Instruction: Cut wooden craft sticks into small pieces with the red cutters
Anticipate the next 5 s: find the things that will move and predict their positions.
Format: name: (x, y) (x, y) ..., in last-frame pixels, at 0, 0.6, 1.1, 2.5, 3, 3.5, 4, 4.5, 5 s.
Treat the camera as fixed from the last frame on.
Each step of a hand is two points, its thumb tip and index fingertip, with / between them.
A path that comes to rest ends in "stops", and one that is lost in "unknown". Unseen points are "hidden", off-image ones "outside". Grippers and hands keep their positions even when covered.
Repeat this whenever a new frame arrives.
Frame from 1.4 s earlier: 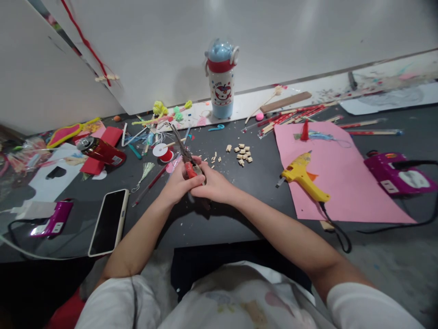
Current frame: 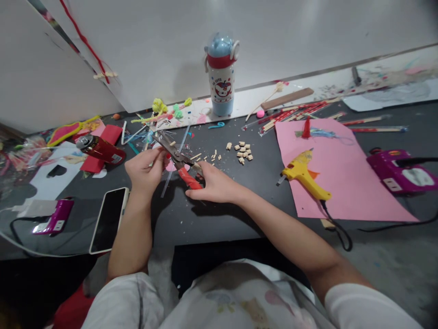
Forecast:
left hand: (165, 153)/(170, 160) (165, 152)/(168, 162) (164, 151)/(167, 160) (164, 151)/(165, 165) (165, 148)/(167, 155) (185, 157)/(190, 153) (198, 168)/(201, 163) (198, 168)/(201, 164) (179, 152)/(184, 148)
right hand: (187, 192)/(195, 176) (195, 176)/(193, 172) (188, 183)/(192, 173) (185, 178)/(188, 177) (186, 183)/(196, 181) unknown

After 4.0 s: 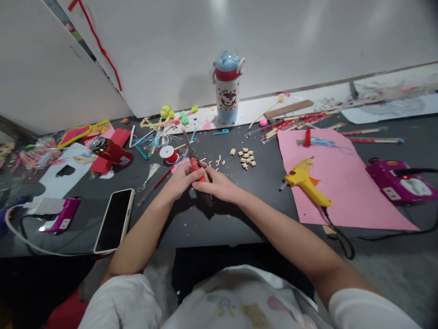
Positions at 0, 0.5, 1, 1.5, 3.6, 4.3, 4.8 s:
left hand: (205, 171)/(207, 167) (205, 171)/(207, 168) (187, 155)/(191, 152) (174, 155)/(175, 149) (197, 166)/(200, 160) (201, 171)/(204, 161) (201, 171)/(204, 162)
right hand: (193, 185)/(192, 178) (193, 186)/(192, 172) (191, 187)/(197, 176) (200, 176)/(197, 176) (194, 178)/(194, 177) (193, 186)/(192, 166) (193, 185)/(193, 165)

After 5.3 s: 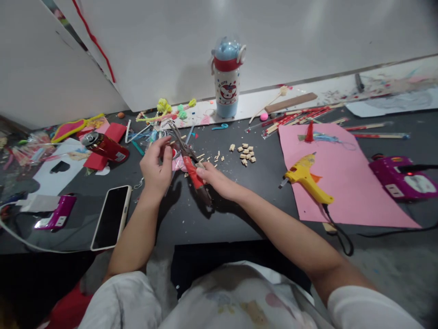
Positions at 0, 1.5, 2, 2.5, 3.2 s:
left hand: (171, 148)/(171, 139) (170, 148)/(170, 145) (170, 149)/(171, 147) (174, 147)/(176, 146) (199, 168)/(201, 158)
right hand: (193, 169)/(193, 172) (192, 176)/(190, 172) (191, 177)/(192, 178) (190, 181)/(194, 178) (189, 185)/(193, 163)

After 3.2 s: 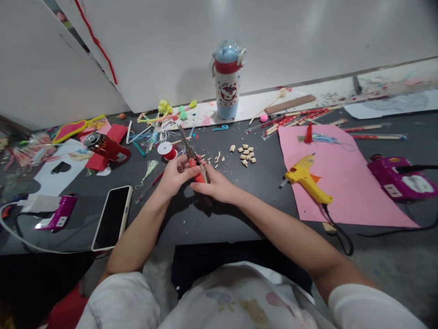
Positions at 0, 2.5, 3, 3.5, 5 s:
left hand: (201, 168)/(202, 159) (173, 151)/(175, 150) (174, 152)/(177, 149) (193, 161)/(197, 157) (180, 149)/(184, 144)
right hand: (191, 185)/(194, 163) (195, 174)/(197, 178) unknown

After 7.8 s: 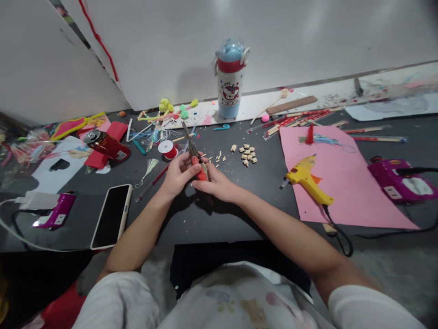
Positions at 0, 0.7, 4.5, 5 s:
left hand: (201, 166)/(202, 155) (195, 160)/(198, 150) (174, 147)/(173, 138) (173, 146)/(177, 143)
right hand: (192, 183)/(195, 166) (192, 180)/(197, 171) (194, 173)/(202, 179) unknown

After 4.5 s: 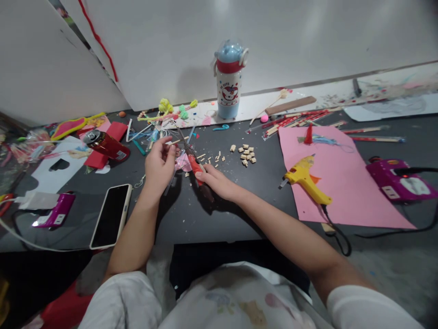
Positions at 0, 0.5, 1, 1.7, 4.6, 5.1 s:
left hand: (174, 147)/(172, 138) (173, 146)/(177, 143) (175, 148)/(174, 146) (173, 149)/(176, 146) (188, 155)/(190, 155) (207, 173)/(204, 166)

